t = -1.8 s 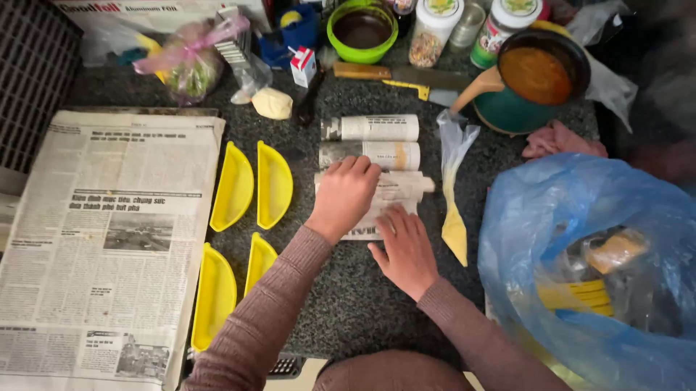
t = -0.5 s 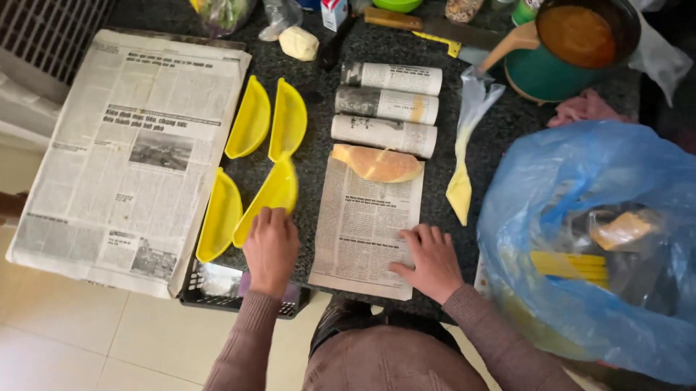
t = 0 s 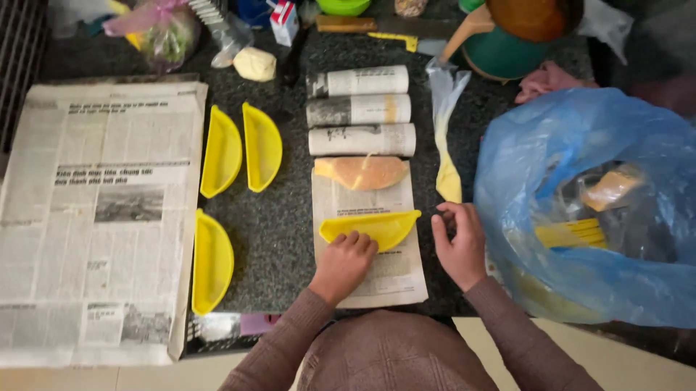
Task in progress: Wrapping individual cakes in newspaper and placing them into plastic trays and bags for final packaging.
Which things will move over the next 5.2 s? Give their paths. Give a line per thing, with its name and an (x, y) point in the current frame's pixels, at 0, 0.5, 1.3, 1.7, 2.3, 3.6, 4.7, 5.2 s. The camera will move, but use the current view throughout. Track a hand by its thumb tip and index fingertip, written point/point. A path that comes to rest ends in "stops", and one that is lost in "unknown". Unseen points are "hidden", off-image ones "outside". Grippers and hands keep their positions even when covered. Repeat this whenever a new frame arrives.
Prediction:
yellow banana-shaped plastic tray: (370, 229) (368, 230) (368, 230) (368, 230) (368, 230) (352, 235) (355, 237) (360, 234)
golden oblong cake: (361, 172) (363, 170) (361, 175) (376, 188) (378, 226) (354, 230) (355, 232) (360, 232)
left hand: (371, 252)/(372, 248) (364, 191)/(367, 152) (365, 194)/(385, 145) (373, 217)/(385, 149) (378, 249)/(391, 199) (337, 249)/(336, 198) (339, 246)/(334, 208) (338, 251)/(332, 204)
right hand: (435, 216)/(440, 209) (431, 199)/(435, 192) (432, 201)/(434, 194) (441, 203)/(442, 196) (437, 188)/(433, 180) (364, 258)/(361, 201) (371, 255)/(367, 213) (382, 254)/(382, 197)

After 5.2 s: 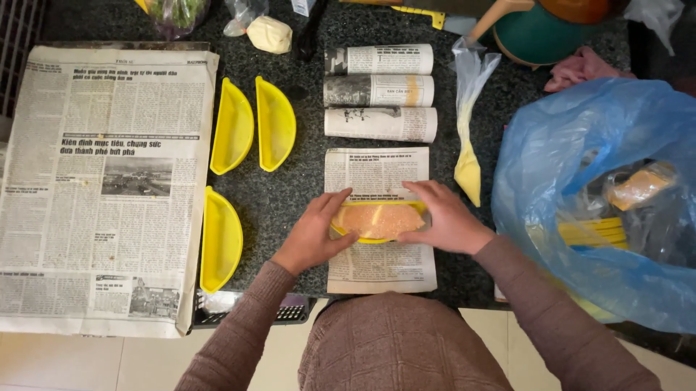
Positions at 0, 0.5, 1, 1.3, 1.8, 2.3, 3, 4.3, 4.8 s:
left hand: (354, 239)/(351, 191) (406, 238)/(416, 207) (409, 233)/(416, 204) (409, 217)/(410, 214) (413, 218)/(417, 213) (347, 223)/(336, 196) (359, 232)/(353, 200) (349, 226)/(340, 210) (373, 238)/(399, 204)
right hand: (398, 244)/(402, 186) (418, 202)/(417, 209) (423, 203)/(420, 209) (422, 203)/(419, 210) (421, 202)/(419, 208) (404, 234)/(411, 194) (379, 236)/(388, 208) (404, 233)/(407, 205) (423, 199)/(424, 189)

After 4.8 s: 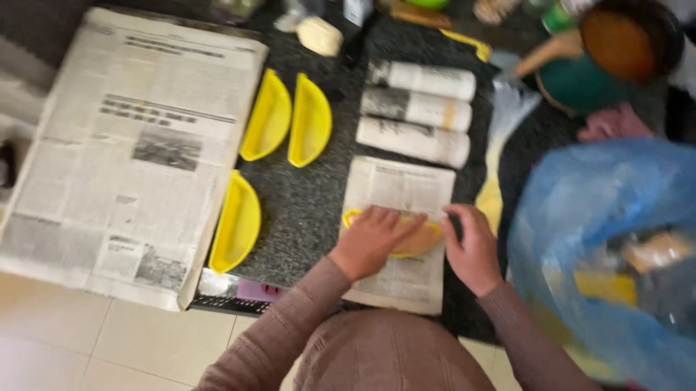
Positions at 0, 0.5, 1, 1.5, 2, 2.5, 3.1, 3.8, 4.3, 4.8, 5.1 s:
yellow banana-shaped plastic tray: (391, 235) (284, 225) (289, 216) stops
golden oblong cake: (394, 235) (283, 223) (292, 212) stops
newspaper wrapper with building photo: (421, 80) (421, 80) (421, 80) (421, 80) (429, 75) (426, 104) (402, 179) stops
left hand: (386, 248)/(419, 220) (298, 246)/(263, 201) (375, 233)/(353, 196) (409, 117)/(419, 91) (423, 92)/(450, 49) (413, 109)/(457, 82) (401, 187)/(430, 169) (398, 192)/(430, 169) (407, 200)/(415, 193) (412, 161)/(407, 147) (409, 174)/(400, 178)
right hand: (444, 219)/(447, 209) (417, 220)/(423, 222) (420, 207)/(414, 228) (470, 173)/(443, 169) (412, 221)/(410, 216) (409, 229)/(409, 219) (409, 232)/(409, 219) (410, 231)/(409, 219) (406, 217)/(412, 198) (397, 228)/(401, 209) (397, 227)/(400, 210)

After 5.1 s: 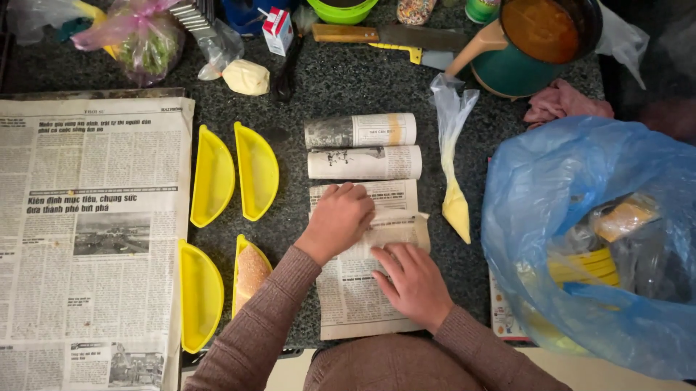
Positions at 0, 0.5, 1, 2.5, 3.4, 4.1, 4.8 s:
yellow banana-shaped plastic tray: (201, 295) (201, 295) (201, 295) (380, 252) stops
golden oblong cake: hidden hidden (368, 205) (368, 205) (375, 202) (381, 187) (389, 255)
newspaper wrapper with building photo: (368, 217) (372, 193) (374, 266) (372, 258) stops
left hand: (372, 209)/(364, 214) (378, 172)/(372, 176) (384, 342)/(383, 335) (361, 277)/(368, 276) (373, 225)/(392, 175) (375, 212)/(387, 146) (385, 275)/(406, 227)
right hand: (372, 272)/(371, 251) (365, 229)/(368, 211) (442, 246)/(438, 239) (457, 233)/(450, 231) (460, 226)/(451, 224) (458, 229)/(449, 227) (450, 226)/(445, 220)

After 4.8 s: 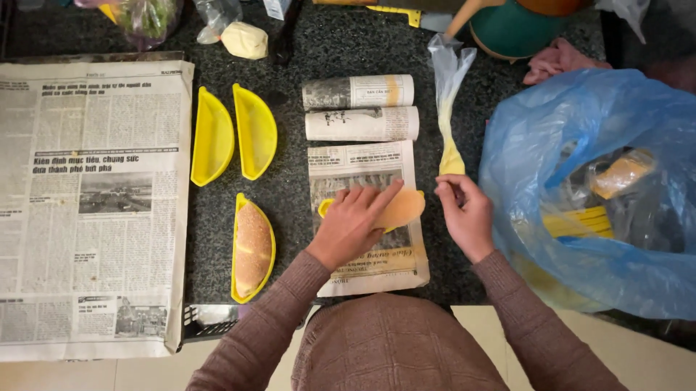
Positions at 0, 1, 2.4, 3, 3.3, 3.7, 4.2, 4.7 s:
yellow banana-shaped plastic tray: (367, 215) (360, 217) (361, 216) (359, 216) (368, 219) (360, 221) (366, 220) (313, 197)
golden oblong cake: (383, 211) (360, 212) (365, 214) (361, 215) (368, 217) (357, 219) (365, 218) (293, 206)
left hand: (380, 232)/(399, 180) (344, 234)/(338, 174) (394, 227)/(400, 209) (398, 212)/(402, 210) (368, 207)/(371, 197) (329, 230)/(318, 208) (358, 246)/(358, 197) (315, 237)/(294, 172)
right hand: (444, 181)/(439, 177) (373, 236)/(374, 196) (410, 201)/(409, 203) (406, 202)/(404, 201) (398, 220)/(399, 192) (389, 231)/(391, 201) (387, 232)/(389, 203) (414, 194)/(418, 173)

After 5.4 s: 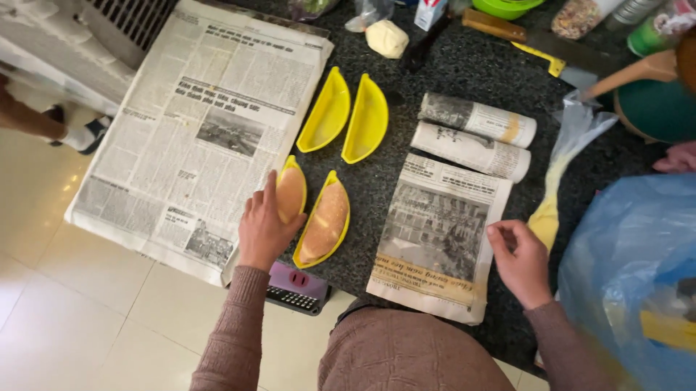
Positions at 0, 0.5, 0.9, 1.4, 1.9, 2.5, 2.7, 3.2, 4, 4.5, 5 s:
newspaper wrapper with orange stain: (477, 119) (477, 119) (488, 114) (486, 115) (457, 179) (459, 180) (460, 180) (458, 181) (457, 189) (479, 160) (443, 234)
left hand: (306, 220)/(271, 172) (357, 144)/(343, 161) (478, 125)/(515, 83) (479, 133)/(516, 86) (456, 188)/(499, 170) (467, 186)/(497, 173) (466, 187)/(497, 175) (461, 193)/(495, 173) (457, 173)/(451, 172) (484, 135)/(478, 137) (420, 316)/(419, 296)
right hand: (489, 228)/(493, 227) (495, 219)/(493, 227) (473, 226)/(476, 217) (467, 232)/(468, 219) (466, 230)/(469, 226) (467, 235)/(468, 234) (469, 233)/(468, 230) (468, 232)/(469, 227) (455, 229)/(461, 209) (463, 196)/(470, 175) (517, 245)/(515, 234)

